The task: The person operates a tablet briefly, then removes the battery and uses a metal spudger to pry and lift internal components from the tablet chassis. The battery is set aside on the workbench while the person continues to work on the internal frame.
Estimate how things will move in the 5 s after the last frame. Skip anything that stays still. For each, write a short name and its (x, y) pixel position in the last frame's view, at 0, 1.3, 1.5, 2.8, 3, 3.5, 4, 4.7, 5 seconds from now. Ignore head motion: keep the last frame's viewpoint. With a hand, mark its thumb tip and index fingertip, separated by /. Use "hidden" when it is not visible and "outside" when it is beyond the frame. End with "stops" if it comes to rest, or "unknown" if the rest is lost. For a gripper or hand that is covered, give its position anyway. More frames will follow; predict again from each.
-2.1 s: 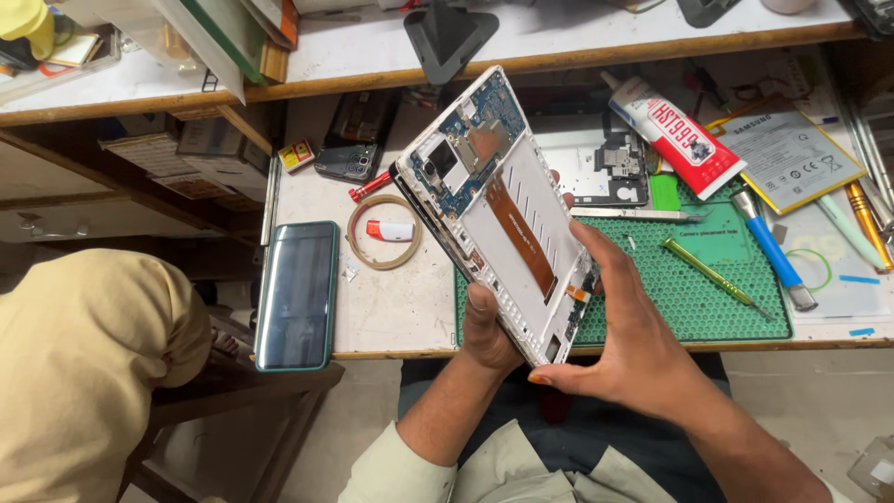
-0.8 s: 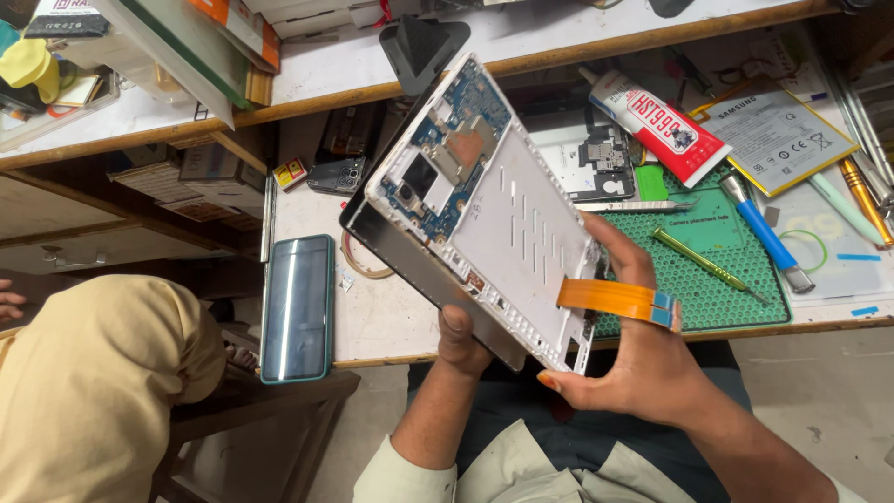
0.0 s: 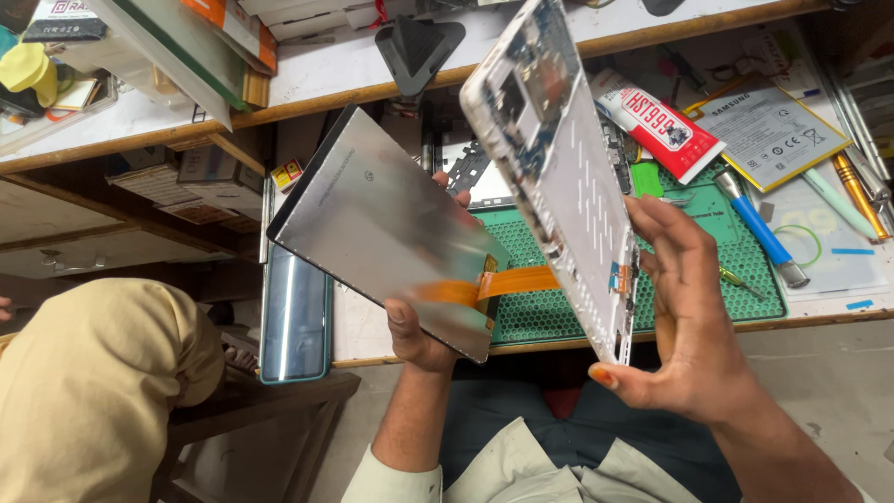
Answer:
white tablet chassis with circuit board: (562, 189) (526, 276) (521, 273) (516, 312) (516, 312) (516, 312) (530, 255) (517, 235) (517, 237)
silver display panel with orange flex cable: (391, 231) (292, 330) (314, 323) (394, 310) (452, 265) (469, 122) outside outside outside
left hand: (395, 305)/(408, 193) (191, 359)/(236, 287) (222, 345)/(268, 287) (295, 327)/(372, 257) (347, 274)/(431, 220) (379, 197)/(411, 156) (469, 253)/(475, 239) (517, 254)/(517, 251) (514, 258)/(515, 256)
right hand: (595, 371)/(653, 201) (591, 362)/(590, 258) (578, 351)/(574, 250) (563, 241)/(559, 159) (585, 261)/(551, 248) (569, 153)/(548, 137) outside outside outside

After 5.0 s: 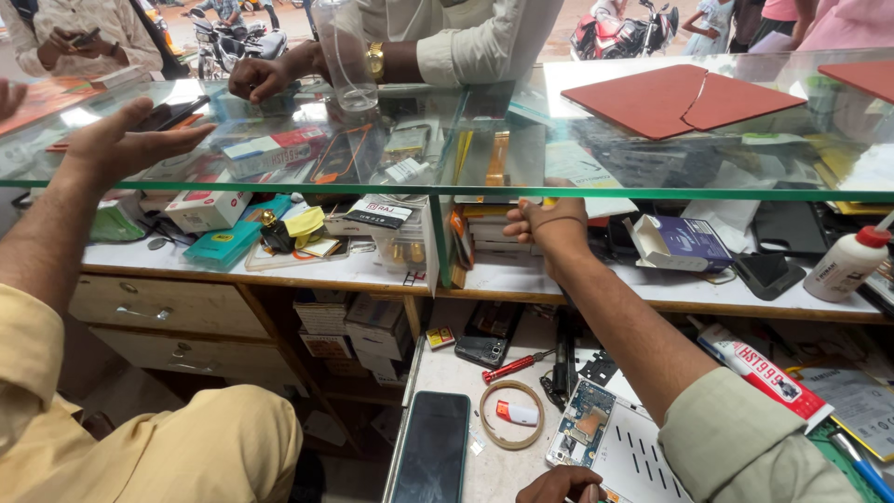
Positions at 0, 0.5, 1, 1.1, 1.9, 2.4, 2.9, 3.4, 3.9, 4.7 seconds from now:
white tablet chassis with circuit board: (624, 447) (644, 461) (654, 477) (649, 473) (682, 462) outside outside outside outside outside
silver display panel with orange flex cable: (499, 156) (503, 190) (503, 190) (503, 190) (503, 190) (503, 190) hidden hidden hidden hidden
left hand: (594, 474)/(594, 472) (584, 488)/(586, 479) (565, 495)/(567, 481) (556, 484)/(558, 469) (530, 459)/(523, 435) outside/(490, 401) outside/(655, 460) outside outside outside
right hand: (502, 172)/(529, 148) (523, 233)/(545, 197) outside/(746, 469) outside/(736, 494) outside/(707, 489) outside outside outside outside outside

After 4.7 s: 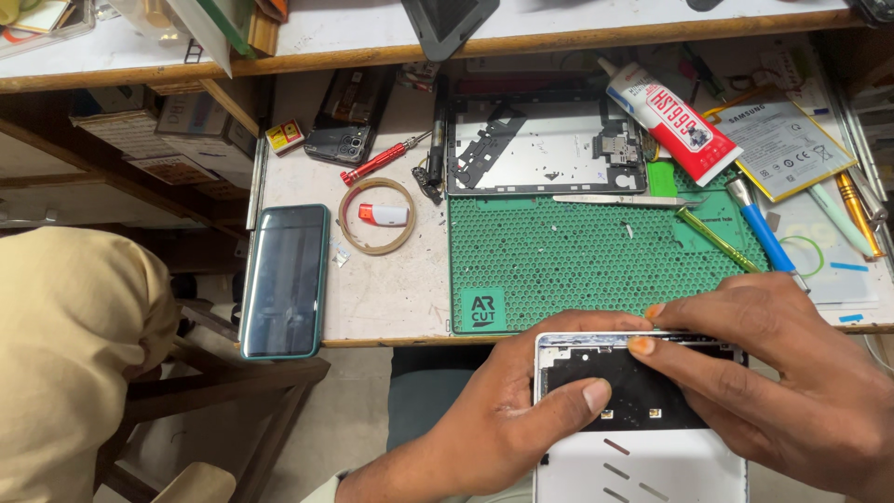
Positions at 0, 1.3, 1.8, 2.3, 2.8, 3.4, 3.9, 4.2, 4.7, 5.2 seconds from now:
left hand: (601, 393)/(631, 334) (608, 390)/(615, 363) (605, 396)/(619, 364) (606, 395)/(627, 355) stops
right hand: (670, 377)/(645, 340) (644, 350)/(643, 329) (656, 381)/(652, 337) (649, 383)/(658, 332) (732, 369)/(765, 368) (668, 364)/(670, 325) (659, 356)/(662, 332) (705, 361)/(732, 348) (674, 361)/(671, 335) (665, 355)/(665, 336)

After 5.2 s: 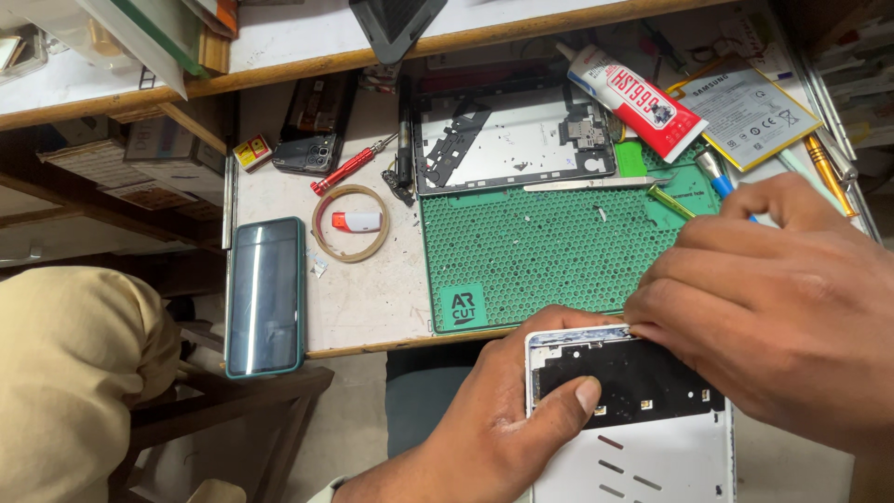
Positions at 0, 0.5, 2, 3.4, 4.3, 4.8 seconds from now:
white tablet chassis with circuit board: (630, 447) (628, 448) (627, 456) (607, 440) (575, 428) (554, 423)
left hand: (592, 385)/(614, 342) (593, 389)/(609, 339) (590, 396)/(612, 343) (538, 369)/(573, 329) (519, 366)/(522, 328) (462, 348)/(501, 322)
right hand: (646, 335)/(644, 316) (659, 348)/(676, 343) (651, 356)/(672, 329) (730, 303)/(710, 295) (792, 263)/(787, 249) (628, 209)/(629, 192)

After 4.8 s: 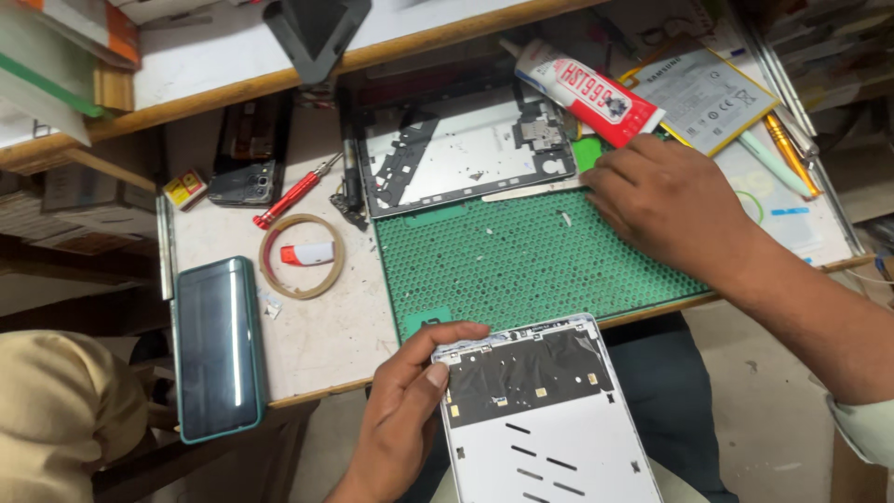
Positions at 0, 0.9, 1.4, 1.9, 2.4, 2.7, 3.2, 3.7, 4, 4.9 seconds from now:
white tablet chassis with circuit board: (542, 436) (540, 390) (565, 407) (545, 424) (549, 428) stops
curved metal tweezers: (545, 187) (694, 292) (671, 317) (640, 362) (617, 378) (623, 374) (604, 406) (617, 386) (634, 367) (625, 385)
left hand: (439, 370)/(478, 335) (496, 371)/(510, 346) (497, 364)/(502, 350) (504, 373)/(503, 363) stops
right hand: (595, 201)/(595, 184) (634, 270)/(635, 234) (611, 310)/(605, 291) (592, 358)/(585, 327) (566, 358)/(562, 333) (565, 354)/(564, 335) (563, 358)/(558, 337) (570, 360)/(552, 331) (556, 346)/(560, 326) (565, 356)/(562, 334)

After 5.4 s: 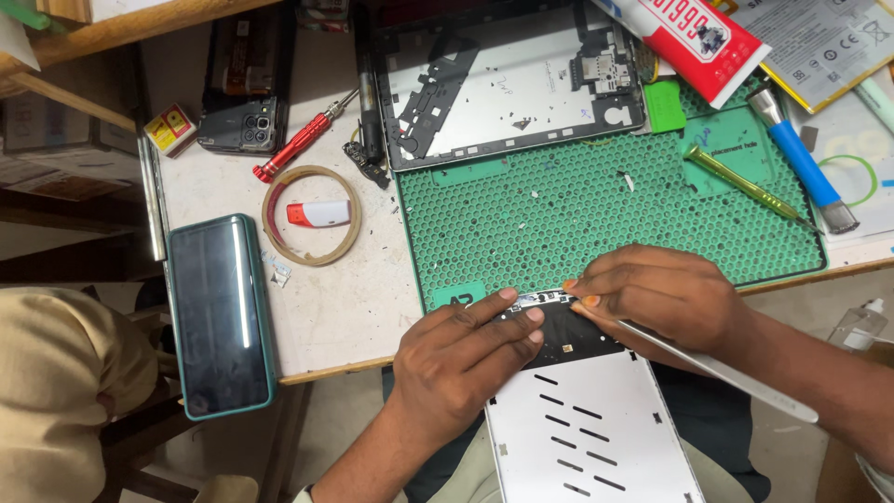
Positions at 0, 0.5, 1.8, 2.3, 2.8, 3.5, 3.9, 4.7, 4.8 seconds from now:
white tablet chassis with circuit board: (580, 405) (581, 406) (578, 399) (583, 392) (592, 387) (584, 386) (582, 386) (595, 383) (594, 384)
curved metal tweezers: (703, 362) (716, 356) (762, 309) (725, 323) (720, 301) (724, 287) (724, 321) (710, 363) (709, 365)
left hand: (532, 344)/(532, 339) (530, 348)/(532, 340) (523, 342)/(532, 326) (502, 452)/(533, 298) (525, 346)/(522, 262) (514, 318)/(495, 308) (518, 380)/(546, 351) (537, 366)/(558, 344) (538, 367)/(558, 344)
right hand: (582, 310)/(599, 305) (588, 315)/(606, 304) (630, 308)/(645, 284) (603, 319)/(609, 295) (601, 318)/(607, 295) (619, 307)/(612, 292) (609, 296)/(607, 278) (612, 301)/(620, 280) (613, 301)/(621, 279)

